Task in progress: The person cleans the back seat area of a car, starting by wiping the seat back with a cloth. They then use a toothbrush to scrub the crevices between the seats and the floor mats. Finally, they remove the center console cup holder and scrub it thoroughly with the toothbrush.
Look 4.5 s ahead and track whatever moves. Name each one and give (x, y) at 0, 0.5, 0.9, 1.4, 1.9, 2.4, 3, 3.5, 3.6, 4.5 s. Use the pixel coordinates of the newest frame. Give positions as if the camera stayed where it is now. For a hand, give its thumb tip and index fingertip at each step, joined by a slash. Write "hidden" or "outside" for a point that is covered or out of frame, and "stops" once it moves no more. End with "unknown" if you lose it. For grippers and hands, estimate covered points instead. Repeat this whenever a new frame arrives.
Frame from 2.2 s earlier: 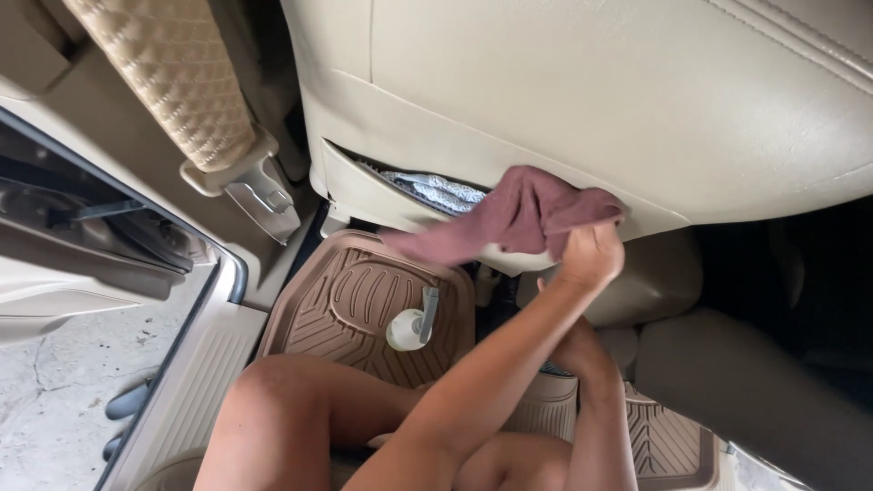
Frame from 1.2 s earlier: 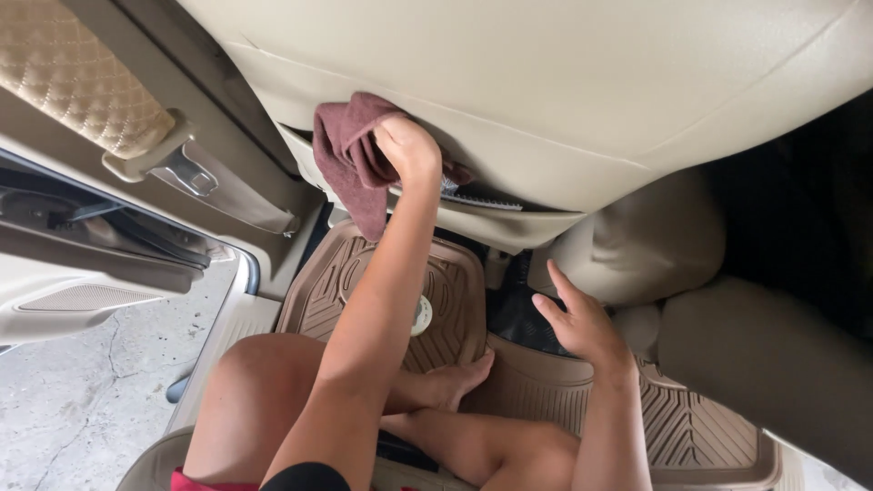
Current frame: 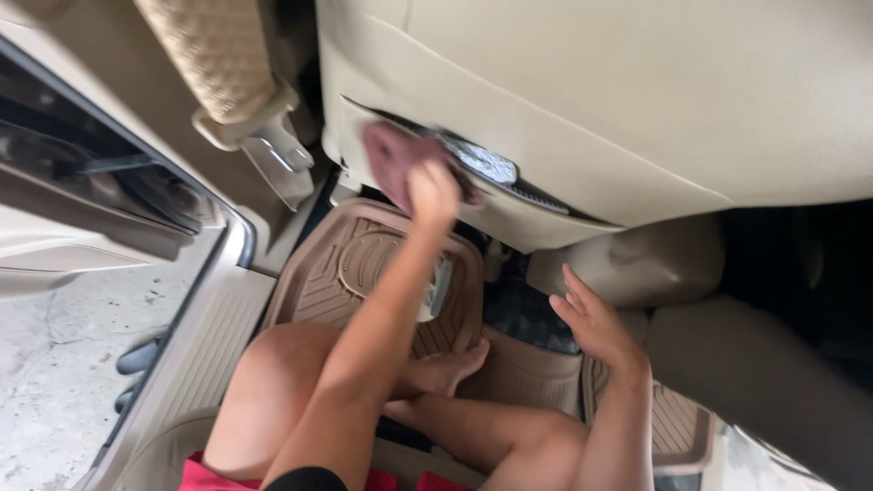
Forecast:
maroon cloth: (398, 161) (302, 73) (285, 35) outside (297, 73) (466, 214) (345, 141) (564, 233) (504, 210) (480, 226)
left hand: (449, 173)/(450, 181) (327, 53)/(347, 61) outside outside (304, 69)/(316, 77) (534, 217)/(529, 215) (418, 136)/(415, 132) (595, 243)/(589, 244) (540, 227)/(538, 221) (514, 273)/(504, 274)
right hand: (549, 298)/(564, 265) (555, 293)/(569, 259) (560, 294)/(571, 262) (562, 284)/(575, 250) (559, 266)/(570, 236) (582, 274)/(601, 246) (612, 276)/(634, 253) (641, 305)/(661, 270) (641, 307)/(662, 271) (548, 280)/(536, 261)

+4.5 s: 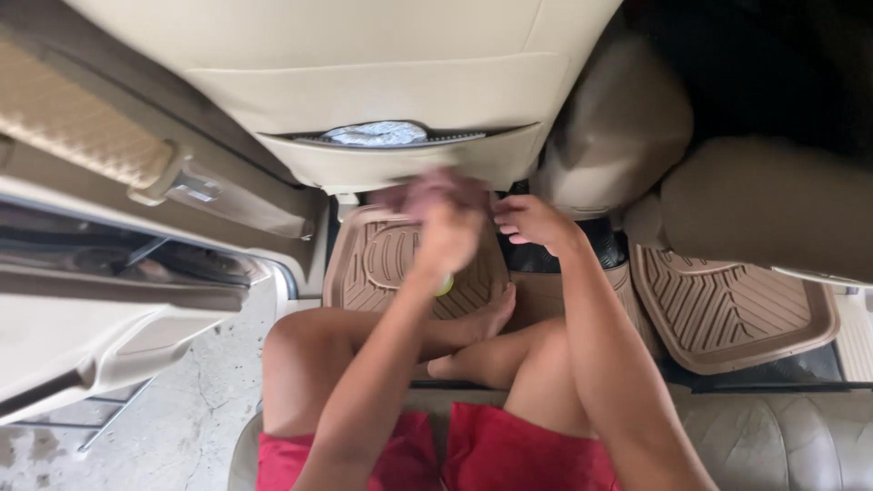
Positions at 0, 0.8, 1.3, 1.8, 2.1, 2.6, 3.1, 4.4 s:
maroon cloth: (434, 195) (506, 283) (469, 302) (474, 274) (474, 278) (480, 267) outside outside
spray bottle with gray trigger and yellow base: (443, 284) (435, 271) (432, 280) (427, 285) (432, 287) (437, 268) (512, 299) (461, 286)
left hand: (480, 223)/(477, 228) (450, 278)/(411, 240) (441, 276)/(422, 256) (437, 266)/(403, 266) (442, 276)/(414, 250) (445, 269)/(440, 213) (538, 295)/(554, 266) (503, 294)/(517, 274)
right hand: (506, 216)/(496, 204) (542, 219)/(512, 209) (456, 276)/(469, 268) (452, 312)/(466, 280) (455, 309)/(458, 301) (532, 235)/(526, 239) outside outside

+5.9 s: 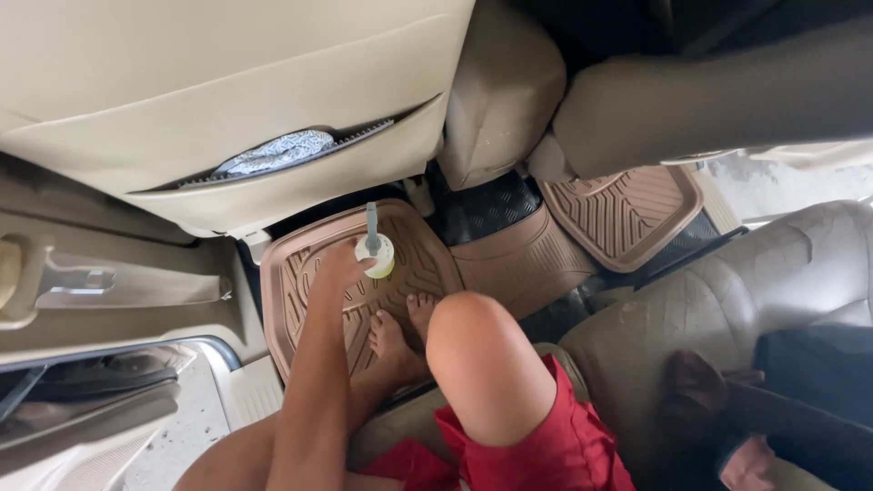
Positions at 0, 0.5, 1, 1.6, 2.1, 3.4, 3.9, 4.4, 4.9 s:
white toothbrush: hidden hidden hidden (480, 151) (514, 175) (521, 145) (537, 136) (520, 168) (510, 172)
left hand: (379, 259)/(358, 243) (405, 215)/(382, 197) (481, 223)/(471, 214) (480, 267)/(473, 264) (518, 193)/(518, 184) (509, 161)/(510, 150) (522, 162)/(524, 148) (509, 183)/(510, 173) (497, 185)/(497, 177)

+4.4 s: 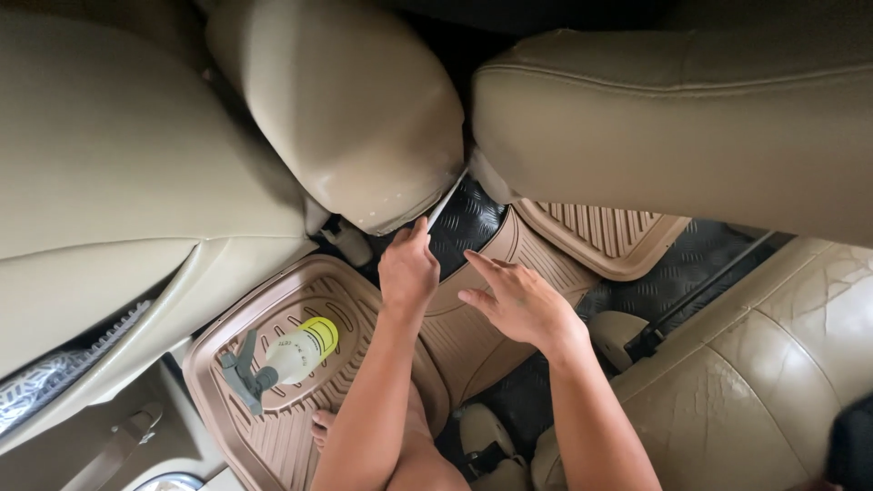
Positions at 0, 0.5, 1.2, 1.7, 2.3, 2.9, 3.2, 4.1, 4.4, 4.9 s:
white toothbrush: (442, 203) (433, 208) (428, 210) (413, 208) (424, 184) (395, 212) (396, 200) (425, 214) (437, 205) (391, 246)
left hand: (425, 238)/(426, 221) (413, 241)/(414, 225) (407, 242)/(407, 226) (389, 241)/(389, 226) (400, 223)/(400, 211) (370, 249)/(373, 236) (366, 242)/(368, 224) (404, 249)/(404, 233) (414, 239)/(414, 222) (372, 282)/(377, 274)

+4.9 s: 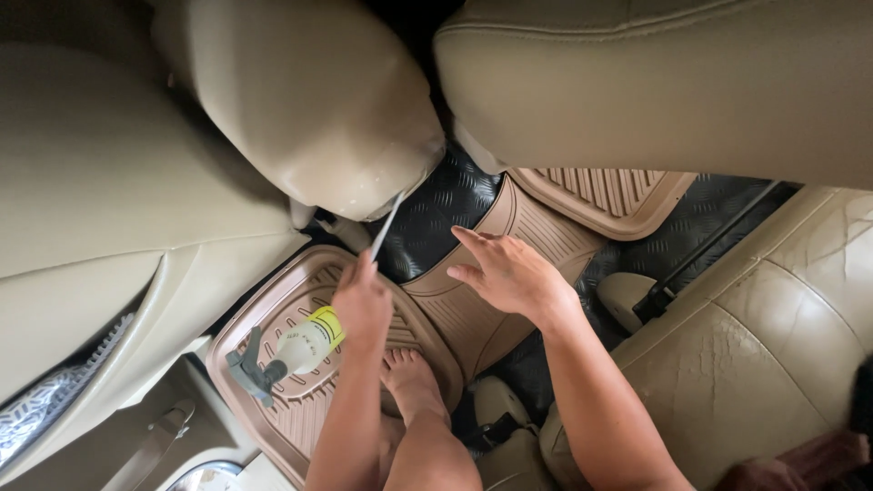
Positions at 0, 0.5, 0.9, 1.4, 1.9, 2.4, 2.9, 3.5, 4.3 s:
white toothbrush: (385, 229) (376, 235) (360, 224) (385, 219) (403, 197) (333, 218) (324, 231) (337, 238) (339, 243)
left hand: (370, 267)/(374, 258) (361, 273)/(360, 261) (343, 254)/(346, 239) (362, 257)/(368, 240) (382, 235)/(383, 221) (304, 250)/(310, 234) (293, 269)/(301, 253) (303, 272)/(316, 256) (303, 273)/(315, 259)

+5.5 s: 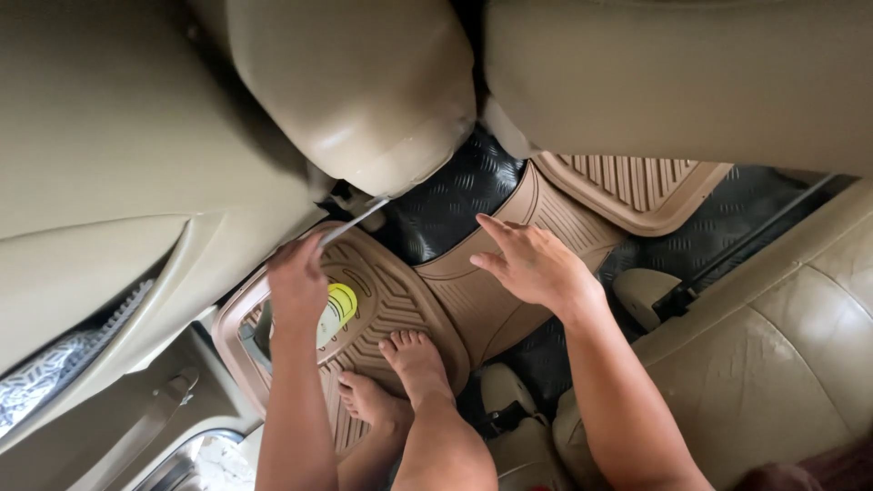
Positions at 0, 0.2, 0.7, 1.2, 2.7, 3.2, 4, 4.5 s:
white toothbrush: (351, 224) (354, 216) (412, 178) (442, 179) (380, 204) (407, 195) (385, 187) (388, 181)
left hand: (319, 246)/(330, 234) (321, 250)/(333, 237) (385, 218)/(388, 200) (427, 218)/(426, 203) (379, 302)/(371, 284) (322, 371)/(320, 335) outside/(248, 459) outside/(231, 463)
right hand: (478, 254)/(482, 217) (477, 255)/(481, 217) (479, 250)/(480, 212) (471, 250)/(469, 220) (402, 237)/(400, 233) (436, 228)/(432, 207) (411, 214)/(411, 199) (414, 203)/(410, 206)

